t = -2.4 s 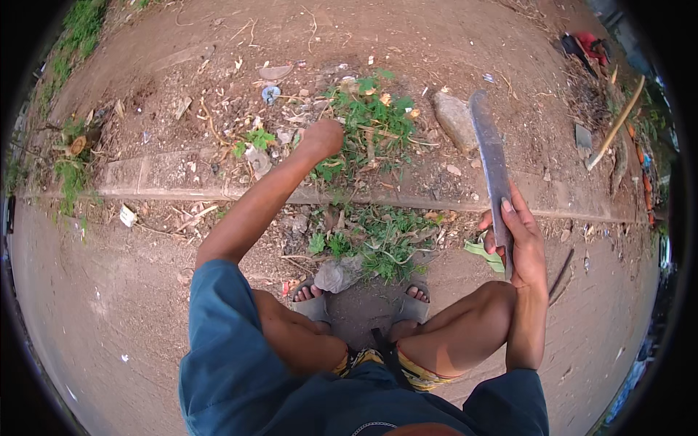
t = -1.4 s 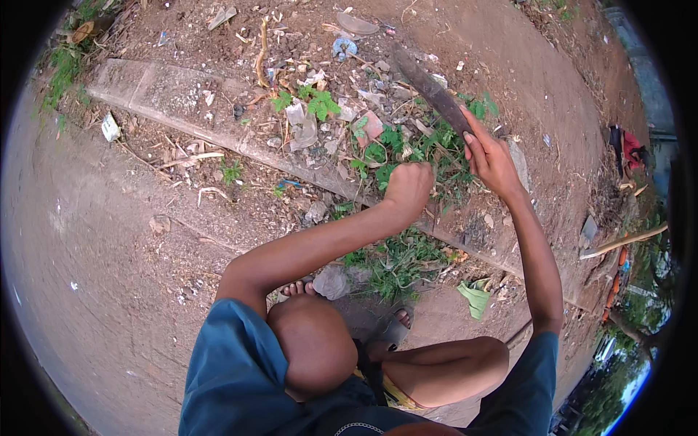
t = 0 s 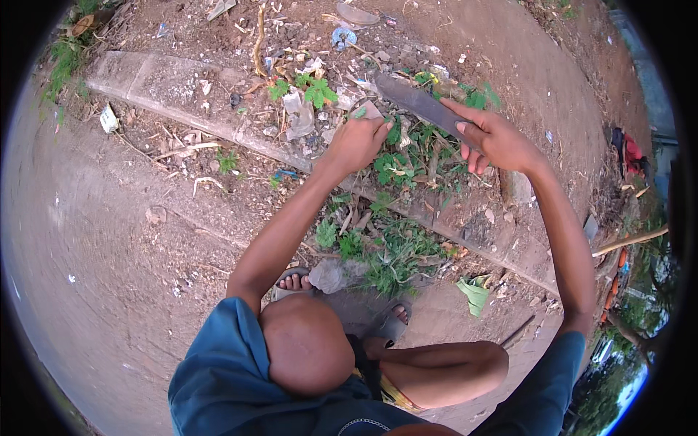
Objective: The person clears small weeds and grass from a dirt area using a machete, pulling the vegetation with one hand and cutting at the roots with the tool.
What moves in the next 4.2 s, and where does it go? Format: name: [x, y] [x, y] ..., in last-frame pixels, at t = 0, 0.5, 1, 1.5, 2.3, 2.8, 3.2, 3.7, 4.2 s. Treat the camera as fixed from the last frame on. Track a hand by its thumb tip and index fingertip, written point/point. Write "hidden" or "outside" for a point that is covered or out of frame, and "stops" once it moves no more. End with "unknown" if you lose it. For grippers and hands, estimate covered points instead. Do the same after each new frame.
machete: [432, 111] [419, 111] [423, 113] [491, 116] [448, 309] [435, 309] [433, 303] stops
left hand: [390, 127]/[376, 134] [389, 125]/[378, 138] [390, 125]/[379, 139] [357, 227]/[346, 212] [369, 124]/[370, 131] [361, 118]/[360, 131] [356, 126]/[363, 133] [353, 129]/[355, 133] [352, 130]/[344, 129]
right hand: [464, 125]/[445, 102] [450, 111]/[422, 101] [465, 109]/[435, 104] [541, 137]/[508, 113] [461, 330]/[457, 305] [451, 327]/[442, 309] [454, 319]/[440, 296] [453, 316]/[436, 292] [455, 319]/[442, 297]

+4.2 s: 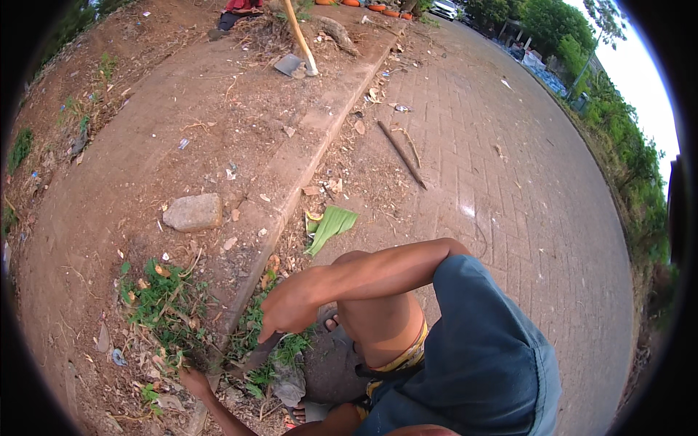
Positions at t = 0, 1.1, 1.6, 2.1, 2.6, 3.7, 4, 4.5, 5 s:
machete: [261, 353] [261, 352] [262, 349] [262, 350] [269, 346] [262, 340] stops
left hand: [181, 362]/[183, 365] [171, 366]/[178, 367] [184, 366]/[173, 357] [249, 373]/[248, 371] [219, 370]/[221, 373] [144, 312]/[150, 316] [147, 317]/[153, 319] [143, 311]/[144, 319] [129, 307]/[136, 301]
right hand: [288, 326]/[267, 339] [290, 324]/[269, 337] [292, 323]/[271, 336] [299, 323]/[276, 335] [301, 318]/[277, 331] [293, 312]/[264, 325] [299, 310]/[278, 322] [294, 310]/[266, 322] [293, 309]/[266, 322]

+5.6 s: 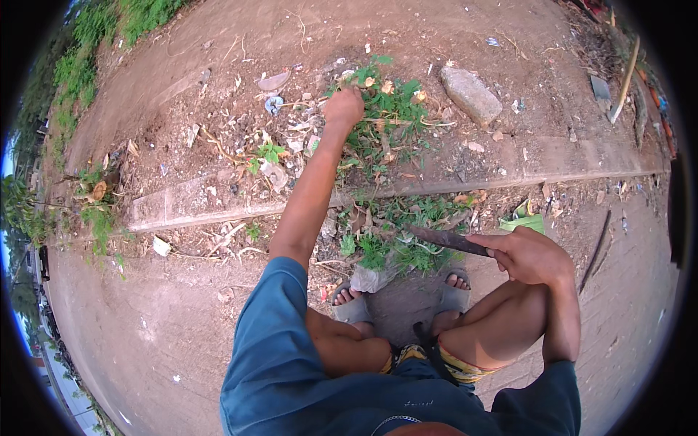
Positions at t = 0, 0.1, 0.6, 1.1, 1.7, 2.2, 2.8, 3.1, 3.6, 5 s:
machete: [453, 241] [455, 241] [452, 242] [459, 242] [449, 244] [452, 240] [460, 230] [456, 216] [457, 224] [461, 223]
small light green weed sprig: [345, 86] [363, 110] [416, 151] hidden hidden hidden hidden hidden hidden hidden
dark green leafy weed: [382, 60] [382, 60] [382, 60] [382, 60] [382, 60] [382, 60] [382, 60] [382, 60] [384, 64] [364, 60]
left hand: [356, 88]/[350, 96] [370, 113]/[363, 119] [410, 152]/[389, 159] [422, 181]/[393, 169] [370, 69]/[363, 70] [357, 66]/[352, 68] [300, 43]/[301, 50] [338, 78]/[334, 86] [381, 73]/[372, 74] [365, 70]/[355, 76]
right hand: [500, 257]/[472, 236] [503, 257]/[474, 236] [500, 259]/[475, 243] [502, 260]/[478, 242] [495, 260]/[470, 242] [494, 255]/[470, 236] [505, 249]/[478, 228] [501, 236]/[475, 215] [501, 240]/[475, 219] [510, 235]/[478, 218]

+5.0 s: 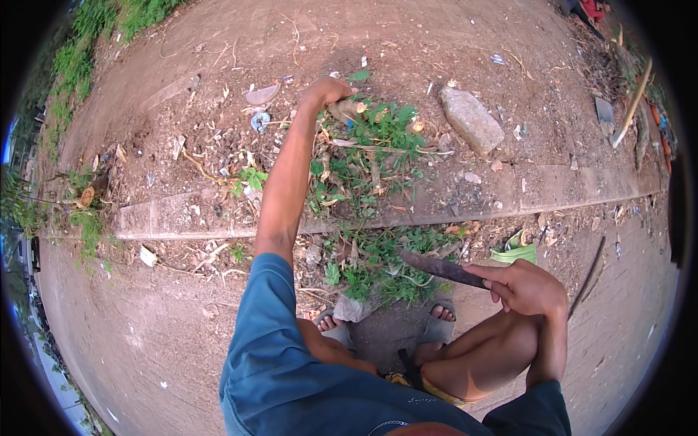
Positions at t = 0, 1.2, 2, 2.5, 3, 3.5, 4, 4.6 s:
machete: [449, 270] [448, 272] [447, 273] [448, 270] [450, 274] [449, 283] [453, 292] [455, 293]
dark green leafy weed: [359, 76] [355, 76] [331, 74] [332, 71] hidden hidden hidden hidden
left hand: [359, 88]/[348, 93] [343, 82]/[342, 86] [324, 89]/[324, 91] [316, 72]/[312, 76] [355, 126]/[348, 127] [384, 102]/[373, 78] [356, 86]/[348, 83] [345, 84]/[343, 80]
right hand: [499, 286]/[468, 267] [480, 281]/[454, 263] [478, 283]/[456, 268] [476, 281]/[456, 266] [484, 285]/[456, 270] [483, 294]/[452, 275] [484, 305]/[460, 290] [488, 308]/[461, 284]

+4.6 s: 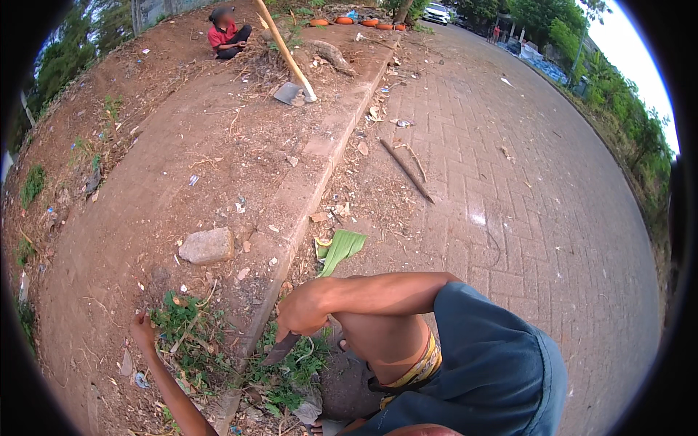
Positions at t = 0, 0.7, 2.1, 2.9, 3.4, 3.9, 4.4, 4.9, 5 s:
left hand: [145, 314]/[143, 312] [146, 320]/[146, 324] [158, 320]/[154, 314] [189, 321]/[186, 318] [189, 324]/[184, 316] [186, 328]/[180, 322] [179, 333]/[176, 331] [179, 326]/[180, 329] [180, 325]/[181, 328]
right hand: [308, 326]/[284, 337] [302, 323]/[281, 338] [313, 327]/[287, 339] [306, 323]/[295, 338] [306, 324]/[298, 338] [307, 323]/[293, 338] [309, 324]/[295, 338] [305, 321]/[292, 322] [301, 318]/[288, 321]

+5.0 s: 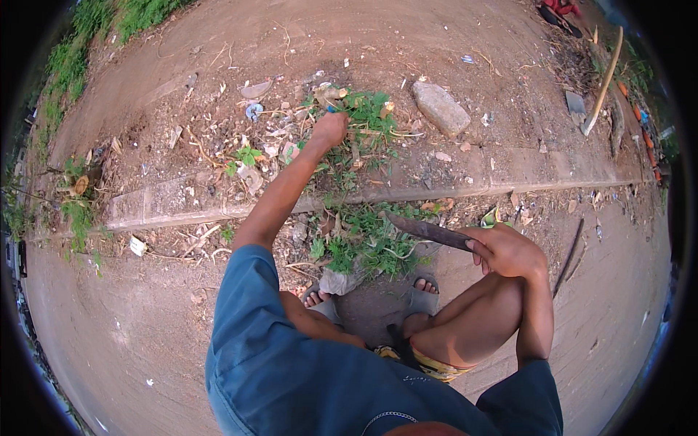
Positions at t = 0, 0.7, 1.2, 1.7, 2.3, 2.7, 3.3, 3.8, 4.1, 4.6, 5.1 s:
machete: [436, 233] [377, 127] [367, 112] [368, 117] [365, 116] [360, 115] [415, 154] [420, 164] [420, 165] [399, 136] [359, 111]
left hand: [349, 120]/[344, 121] [351, 124]/[349, 128] [350, 125]/[355, 134] [349, 125]/[353, 134] [355, 124]/[354, 133] [377, 148]/[376, 156] [369, 209]/[364, 203] [349, 124]/[334, 120] [350, 116]/[341, 119] [347, 116]/[340, 121] [354, 130]/[354, 126]
right hand: [474, 247]/[459, 234] [435, 156]/[405, 129] [417, 136]/[385, 116] [418, 149]/[390, 126] [410, 150]/[384, 127] [407, 145]/[378, 122] [445, 168]/[426, 148] [444, 175]/[432, 165] [442, 180]/[432, 169] [439, 159]/[416, 137] [410, 129]/[375, 113]

